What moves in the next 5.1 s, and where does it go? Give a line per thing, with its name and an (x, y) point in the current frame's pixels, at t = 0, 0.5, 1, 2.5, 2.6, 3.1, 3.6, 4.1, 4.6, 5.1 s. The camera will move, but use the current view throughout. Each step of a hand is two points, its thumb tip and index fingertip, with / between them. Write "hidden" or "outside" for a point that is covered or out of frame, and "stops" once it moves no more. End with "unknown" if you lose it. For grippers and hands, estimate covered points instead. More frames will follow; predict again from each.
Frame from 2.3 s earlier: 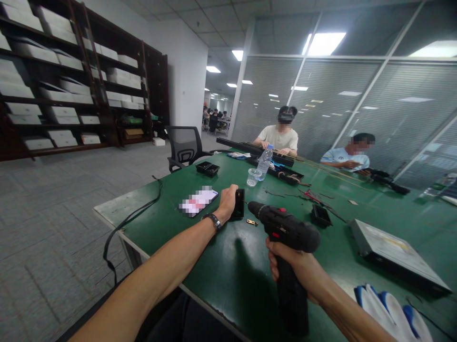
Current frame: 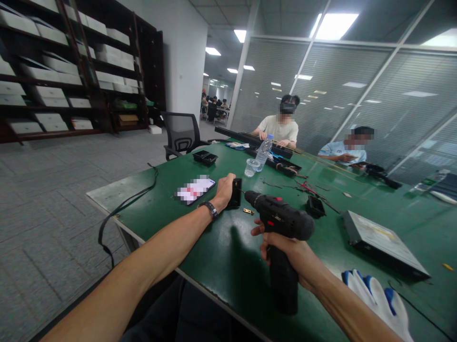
right hand: (260, 235)/(255, 226) (259, 237)/(254, 228) (260, 232)/(259, 237) (260, 233)/(263, 242) stops

